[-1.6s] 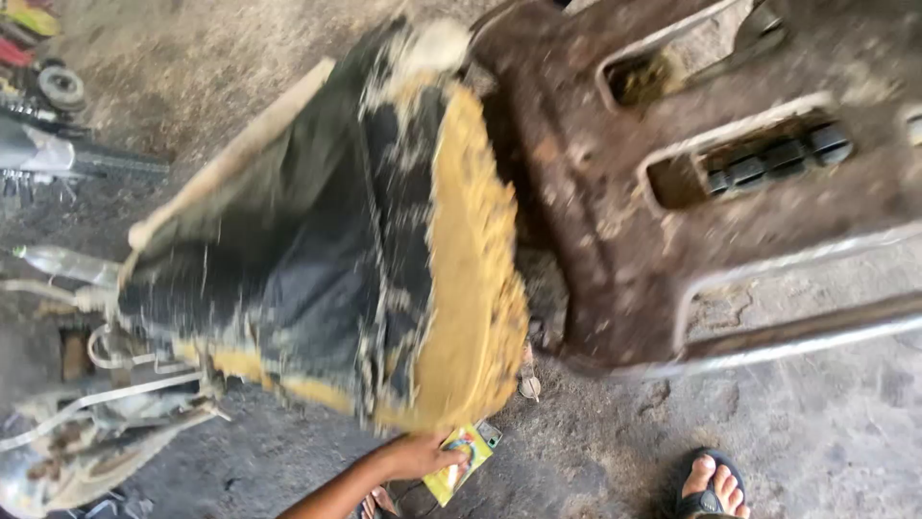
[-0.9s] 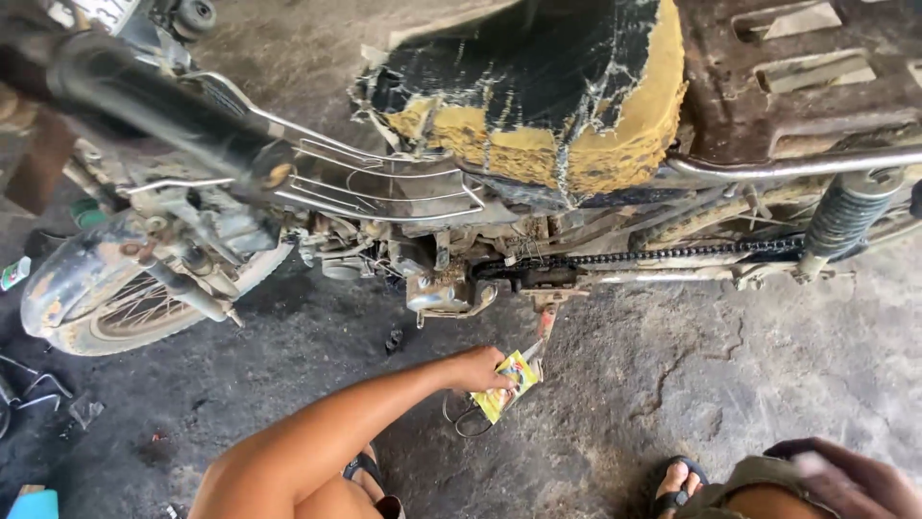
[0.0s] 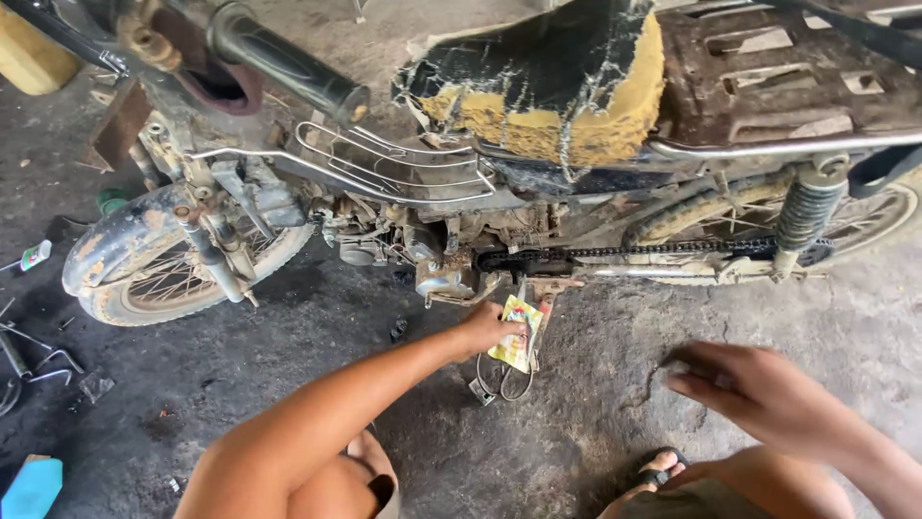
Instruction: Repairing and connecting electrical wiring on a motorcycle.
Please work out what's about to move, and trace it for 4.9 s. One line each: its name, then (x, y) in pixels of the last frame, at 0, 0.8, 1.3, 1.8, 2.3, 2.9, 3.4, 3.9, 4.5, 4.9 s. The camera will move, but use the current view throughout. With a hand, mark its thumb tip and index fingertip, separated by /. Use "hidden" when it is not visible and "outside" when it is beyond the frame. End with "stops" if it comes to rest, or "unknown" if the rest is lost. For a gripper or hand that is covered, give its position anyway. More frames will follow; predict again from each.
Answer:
yellow plastic packet: (516, 334) (509, 382) (525, 432) (531, 420) (538, 401) (529, 299) (530, 269) (535, 260) (516, 261) (501, 283)
metal scissors: (510, 358) (511, 368) (526, 409) (523, 400) (526, 405) (540, 390) stops
black electrical tape roll: hidden hidden (498, 318) (488, 334) (497, 362) (495, 413) stops
coloured wire harness with white connector: hidden hidden hidden hidden hidden (526, 305) (526, 274) (531, 265) (521, 268) (514, 270)
left hand: (526, 334)/(518, 335) (524, 366)/(512, 367) (492, 346)/(503, 317) (486, 360)/(499, 344) (486, 386)/(493, 375) (514, 317)/(514, 315) (506, 282)/(507, 280) (508, 280)/(512, 280) (496, 282)/(491, 277) (495, 282)/(490, 278)
right hand: (675, 384)/(663, 361) (516, 354)/(503, 363) (513, 402)/(524, 408) (526, 406)/(533, 400) (530, 402)/(537, 390) (542, 286)/(530, 287) (526, 276)/(521, 268) (536, 264)/(529, 261) (515, 271)/(527, 259) (508, 283)/(505, 263)

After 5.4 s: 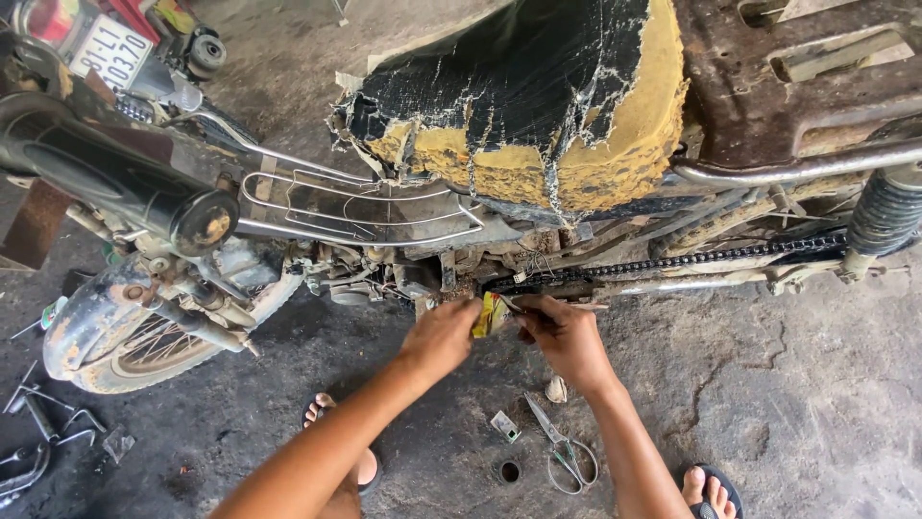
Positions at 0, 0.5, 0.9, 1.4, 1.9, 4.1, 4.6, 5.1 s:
yellow plastic packet: (488, 314) (459, 331) (443, 368) stops
coloured wire harness with white connector: (507, 306) (532, 293) (503, 316) (504, 330) (481, 318) (468, 325) (490, 359) (506, 314)
left hand: (462, 328)/(476, 305) (445, 332)/(451, 320) (489, 318)/(496, 302) (486, 337)/(488, 334) (478, 301)/(485, 300) (478, 308)/(476, 294) (486, 322)/(484, 314) (490, 311)/(492, 307)
right hand: (523, 320)/(518, 301) (550, 308)/(543, 293) (534, 310)/(525, 295) (526, 334)/(516, 322) (491, 347)/(483, 338) outside (521, 331)/(519, 341) (499, 325)/(494, 324)

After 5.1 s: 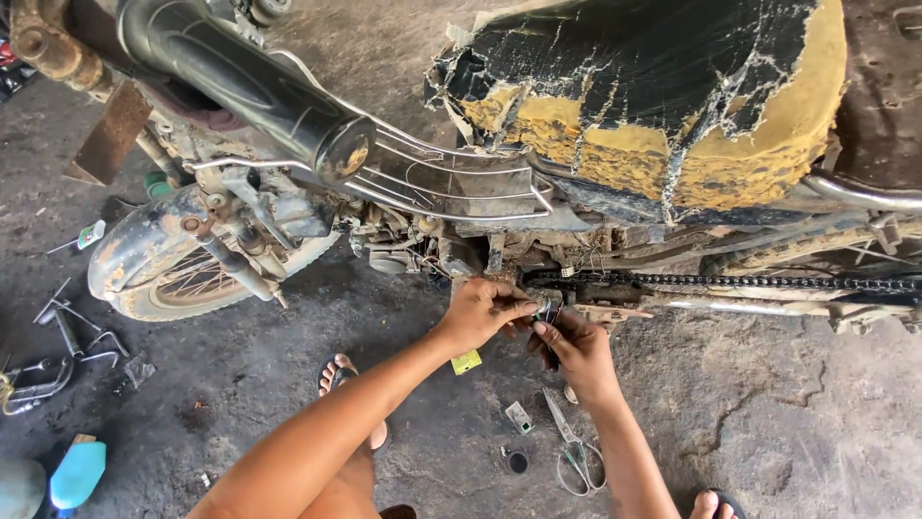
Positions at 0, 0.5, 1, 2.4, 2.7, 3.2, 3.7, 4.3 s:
coloured wire harness with white connector: (547, 316) (565, 316) (544, 325) (535, 334) (530, 340) (576, 318) (594, 281) (565, 246)
left hand: (533, 310)/(535, 307) (535, 306)/(536, 305) (505, 269)/(512, 273) (545, 316)/(543, 306) (543, 331)/(538, 326) (519, 297)/(512, 283) (528, 259)/(515, 242) (518, 250)/(511, 243)
right hand: (539, 326)/(532, 325) (556, 320)/(551, 318) (535, 340)/(533, 340) (541, 338)/(529, 353) (537, 343)/(532, 361) (566, 319)/(559, 331) (583, 277)/(580, 273) (560, 241)/(564, 238)

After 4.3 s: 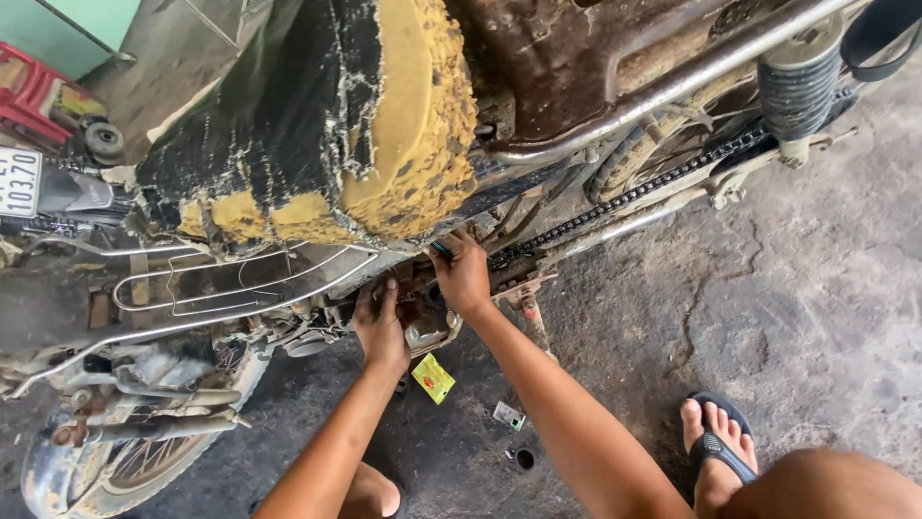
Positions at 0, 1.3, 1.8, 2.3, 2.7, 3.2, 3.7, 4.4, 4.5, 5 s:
coloured wire harness with white connector: (441, 251) (471, 261) (470, 270) (482, 275) (475, 289) (457, 328) (464, 327) (468, 331) (469, 331) (477, 318)
left hand: (393, 282)/(391, 274) (414, 276)/(420, 281) (421, 292)/(424, 283) (443, 313)/(436, 287) (444, 337)/(435, 290) (428, 319)/(437, 299) (404, 299)/(403, 305) (401, 301)/(414, 315) (405, 307)/(419, 310) (370, 291)/(385, 291)
right hand: (432, 250)/(437, 244) (460, 263)/(457, 257) (453, 269)/(455, 270) (469, 272)/(463, 278) (458, 290)/(452, 288) (446, 354)/(433, 315) (459, 343)/(451, 338) (461, 347)/(455, 345) (462, 345)/(454, 342) (471, 336)/(467, 331)

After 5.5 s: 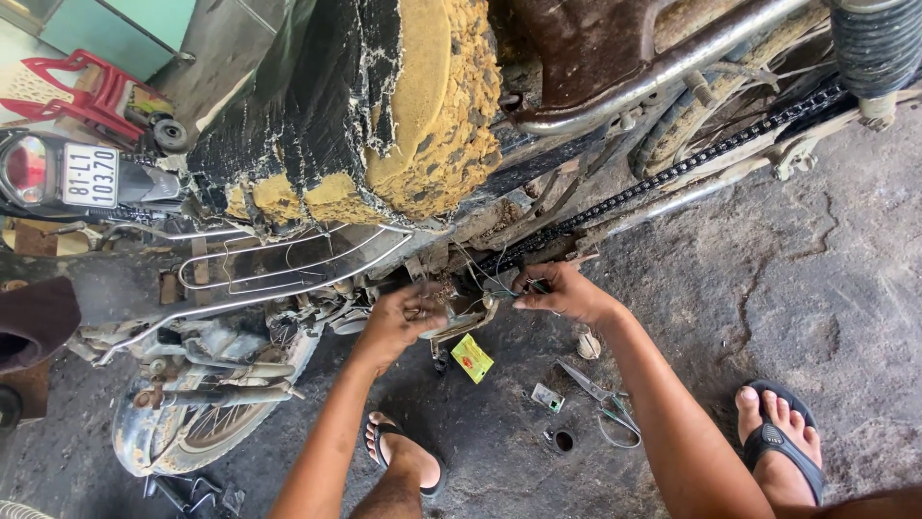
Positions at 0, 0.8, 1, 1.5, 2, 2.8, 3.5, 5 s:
coloured wire harness with white connector: (513, 288) (510, 295) (504, 302) (494, 302) (491, 299) (486, 293) (487, 292) (469, 269)
left hand: (436, 312)/(434, 284) (436, 310)/(430, 308) (435, 296)/(431, 292) (449, 294)/(431, 292) (490, 307)/(491, 312) (471, 268)/(467, 269) (466, 268)/(465, 261) (447, 253)/(451, 259)
right hand: (516, 306)/(515, 297) (510, 313)/(508, 300) (503, 320)/(499, 308) (495, 322)/(484, 298) (488, 321)/(486, 308) (494, 321)/(494, 304) (495, 312)/(498, 298) (479, 249)/(480, 246)

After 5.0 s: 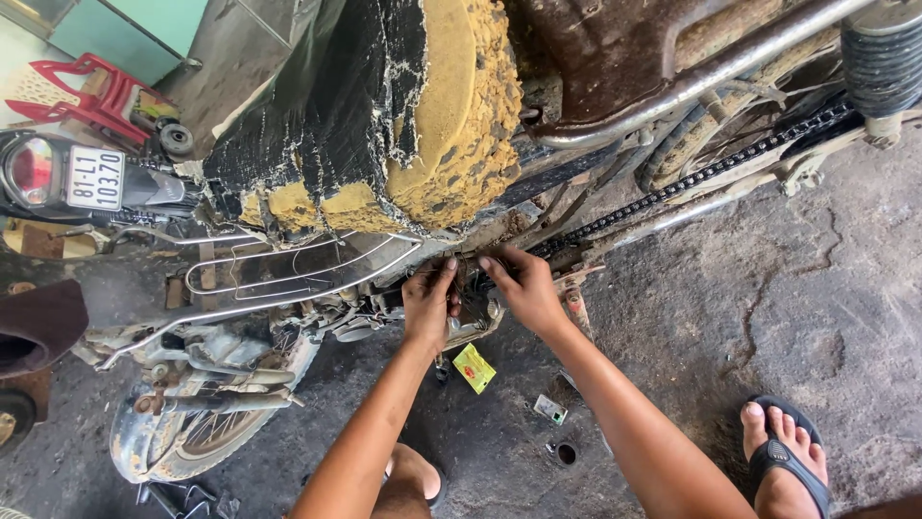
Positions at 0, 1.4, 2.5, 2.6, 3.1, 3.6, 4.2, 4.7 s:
left hand: (452, 263)/(455, 269) (472, 320)/(472, 321) (444, 305)/(442, 298) (441, 305)/(442, 296) (440, 308)/(445, 299) (449, 319)/(446, 310) (475, 327)/(465, 313) (475, 332)/(453, 325)
right hand: (485, 260)/(485, 256) (462, 257)/(470, 252) (473, 265)/(467, 271) (473, 264)/(467, 270) (475, 261)/(471, 269) (477, 259)/(487, 273) (484, 251)/(485, 257) (480, 256)/(479, 263)

